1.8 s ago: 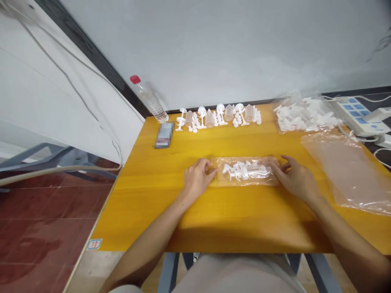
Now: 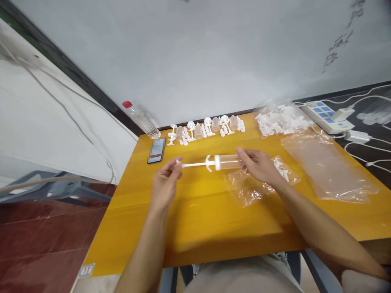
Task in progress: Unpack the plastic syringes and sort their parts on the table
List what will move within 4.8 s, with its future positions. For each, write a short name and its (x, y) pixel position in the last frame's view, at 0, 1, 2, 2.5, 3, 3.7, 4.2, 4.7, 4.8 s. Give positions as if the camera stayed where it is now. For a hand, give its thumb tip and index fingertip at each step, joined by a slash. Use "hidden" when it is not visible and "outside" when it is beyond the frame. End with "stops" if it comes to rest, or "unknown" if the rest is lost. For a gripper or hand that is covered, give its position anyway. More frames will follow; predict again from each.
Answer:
clear syringe with white plunger: (220, 163) (214, 163) (216, 161) (217, 166) (213, 167) (218, 166) stops
pile of bagged syringes: (282, 120) (282, 120) (282, 120) (282, 120) (282, 120) (282, 117) (290, 110) (292, 114) (292, 115)
left hand: (181, 163)/(181, 158) (210, 169)/(204, 161) (210, 169)/(207, 160) (213, 175)/(210, 166) (208, 166)/(208, 169) (211, 170)/(211, 166) stops
right hand: (238, 149)/(242, 164) (229, 148)/(241, 162) (232, 153)/(238, 165) (234, 158)/(238, 169) (229, 158)/(228, 160) (260, 127)/(273, 113) (286, 105)/(303, 94) unknown

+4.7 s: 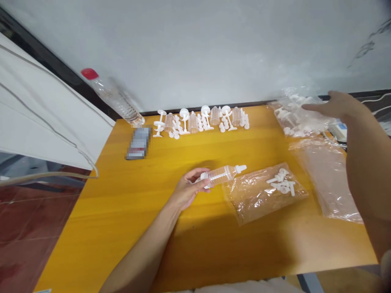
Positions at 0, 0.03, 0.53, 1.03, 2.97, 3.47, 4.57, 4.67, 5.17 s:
clear plastic bag: (266, 193) (266, 193) (266, 193) (266, 193) (266, 193) (266, 193) (266, 193) (266, 193) (252, 197)
clear syringe with white plunger: (220, 175) (220, 175) (222, 168) (221, 164) (254, 110) (260, 113) stops
left hand: (210, 181)/(209, 173) (210, 180)/(209, 172) (220, 177)/(214, 165) (218, 172)/(213, 159) (255, 108)/(251, 110) (258, 110)/(254, 110) (247, 100)/(244, 97) (235, 122)/(232, 122) (237, 210)/(237, 210)

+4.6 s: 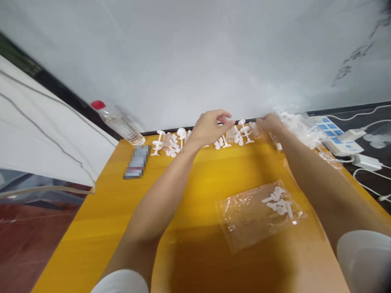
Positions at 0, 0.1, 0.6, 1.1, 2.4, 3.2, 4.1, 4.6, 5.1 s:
clear plastic bag: (260, 214) (260, 214) (247, 217) (234, 206) (237, 201) (236, 197) (250, 195) (331, 196) (327, 197)
left hand: (233, 123)/(231, 119) (221, 145)/(219, 143) (229, 234)/(230, 234) (203, 218)/(200, 215) (205, 222)/(210, 205) (230, 221)/(240, 205) (208, 228)/(220, 220) (209, 226)/(221, 220) (204, 228)/(214, 210)
right hand: (258, 120)/(259, 127) (262, 121)/(263, 128) (275, 198)/(274, 191) (261, 196)/(263, 186) (265, 183)/(266, 176) (242, 197)/(243, 184) (276, 192)/(279, 181) (359, 209)/(384, 215) (330, 214)/(346, 198)

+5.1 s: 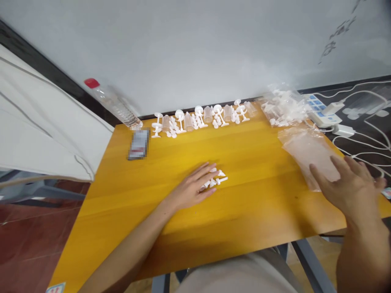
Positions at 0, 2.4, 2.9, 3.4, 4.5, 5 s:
small white nozzle: hidden (198, 164) (222, 140) (255, 113) hidden hidden
small white nozzle: hidden (212, 170) (212, 170) (212, 170) (255, 116) hidden
small white nozzle: hidden (207, 178) (207, 178) (207, 178) (200, 171) (225, 149)
left hand: (211, 189)/(218, 174) (201, 166)/(202, 161) (227, 147)/(222, 126) (203, 166)/(202, 164) (199, 176)/(199, 174) (228, 150)/(226, 146)

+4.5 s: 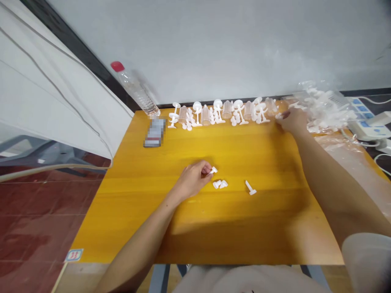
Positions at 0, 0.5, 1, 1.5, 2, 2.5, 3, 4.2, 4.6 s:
long white nozzle: (251, 188) (251, 188) (251, 188) (251, 188) (254, 180) (291, 112) hidden hidden hidden
small white nozzle: (213, 170) (244, 152) (281, 124) (282, 123) (282, 123) hidden hidden hidden hidden
small white nozzle: (217, 185) (217, 185) (217, 185) (218, 184) (218, 185) (272, 129) (278, 120) hidden hidden
small white cone nozzle: (224, 185) (224, 185) (224, 185) (224, 185) (224, 185) (224, 185) (224, 185) (224, 185) (237, 185)
left hand: (211, 175)/(211, 173) (247, 153)/(245, 148) (221, 185)/(217, 175) (215, 187)/(218, 185) (217, 187)/(223, 184) (271, 131)/(273, 129) (279, 124)/(281, 116) (228, 177)/(230, 175) (231, 191)/(235, 191)
right hand: (278, 119)/(282, 115) (247, 157)/(242, 155) (280, 127)/(283, 127) (248, 175)/(255, 174) (255, 179)/(256, 184) (293, 113)/(295, 115) (292, 114)/(289, 114) (241, 175)/(242, 175) (235, 191)/(234, 192)

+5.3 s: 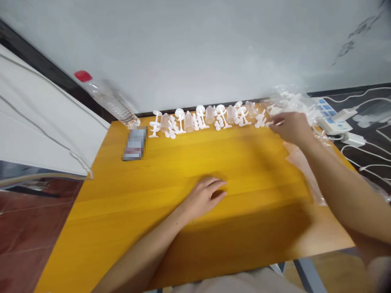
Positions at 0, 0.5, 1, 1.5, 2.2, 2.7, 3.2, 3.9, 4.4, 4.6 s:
clear plastic bag: hidden hidden (302, 85) (236, 196) (225, 186) (227, 183) (232, 181) (242, 168) (262, 160) (262, 160)
clear syringe with white plunger: hidden hidden hidden (234, 200) (228, 185) (234, 183) (235, 181) (199, 167) (208, 173) (207, 170)
left hand: (225, 193)/(229, 183) (224, 195)/(230, 189) (224, 196)/(229, 189) (202, 174)/(201, 168) (205, 189)/(204, 184) (216, 187)/(214, 182) (219, 182)/(216, 174) (149, 167)/(148, 168) (158, 172)/(157, 172) (185, 172)/(181, 165)
right hand: (270, 127)/(269, 126) (281, 97)/(287, 93) (299, 94)/(316, 78) (237, 189)/(225, 196) (241, 190)/(242, 168) (248, 183)/(241, 167) (252, 181)/(243, 168) (266, 165)/(265, 173) (244, 168)/(239, 181) (228, 155)/(238, 177)

